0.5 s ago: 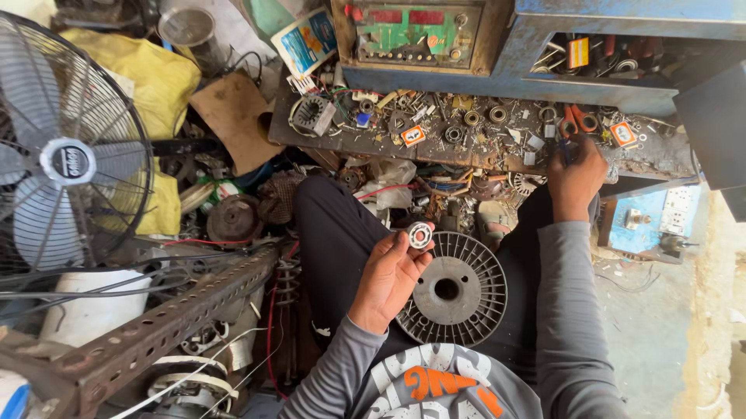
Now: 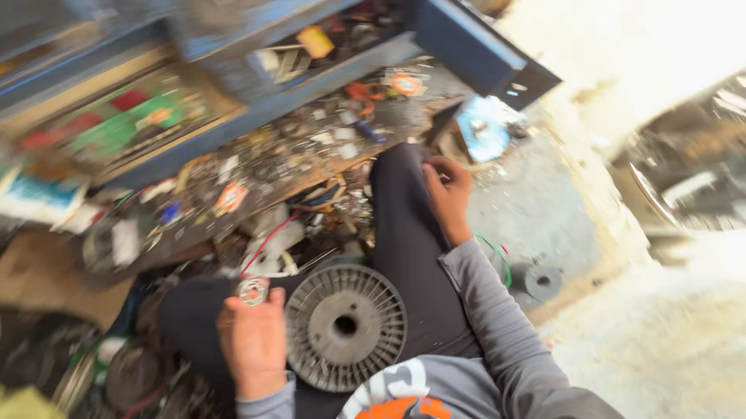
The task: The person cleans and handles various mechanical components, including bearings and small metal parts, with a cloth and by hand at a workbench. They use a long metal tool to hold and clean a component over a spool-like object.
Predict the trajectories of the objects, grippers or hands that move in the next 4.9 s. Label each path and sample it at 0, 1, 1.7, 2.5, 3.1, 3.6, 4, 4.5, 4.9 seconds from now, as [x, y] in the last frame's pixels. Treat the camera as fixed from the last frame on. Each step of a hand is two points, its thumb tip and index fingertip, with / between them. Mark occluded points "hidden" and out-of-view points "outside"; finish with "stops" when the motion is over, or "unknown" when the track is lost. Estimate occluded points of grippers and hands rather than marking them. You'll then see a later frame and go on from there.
small steel ball bearing: [253, 291] [246, 261] [245, 261] [232, 244] [228, 237] [247, 242] stops
grimy oil bottle with nozzle: [516, 129] [524, 141] [526, 183] [205, 282] [202, 260] [206, 257] [213, 260] [221, 264] [219, 265]
left hand: [227, 306]/[243, 298] [261, 262]/[264, 258] [253, 264]/[254, 258] [220, 255]/[240, 240] [209, 255]/[235, 232] [230, 251]/[253, 241] [229, 251]/[252, 239] stops
right hand: [426, 169]/[428, 167] [515, 143]/[535, 136] [510, 186]/[539, 173] [213, 267]/[202, 280] [233, 251]/[209, 272] [236, 249]/[214, 270] [240, 249]/[219, 264] [244, 250]/[217, 275] [243, 252]/[218, 273]

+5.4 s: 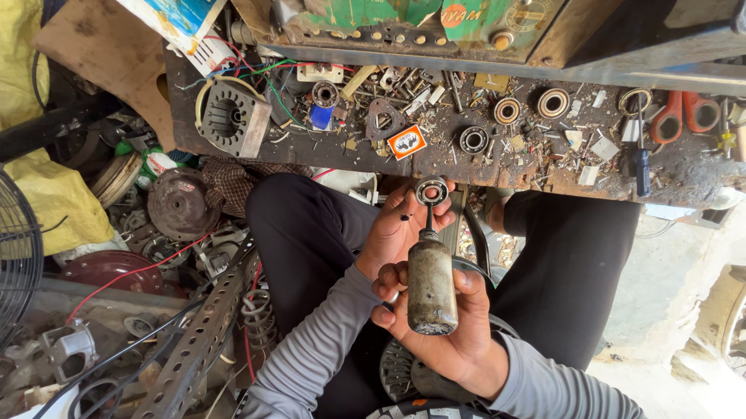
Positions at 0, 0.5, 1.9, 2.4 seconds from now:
grimy oil bottle with nozzle: [431, 285] [431, 285] [449, 281] [442, 285]
right hand: [461, 272]/[417, 269] [462, 272]/[408, 266] [480, 269]/[426, 272] [471, 274]/[423, 280]

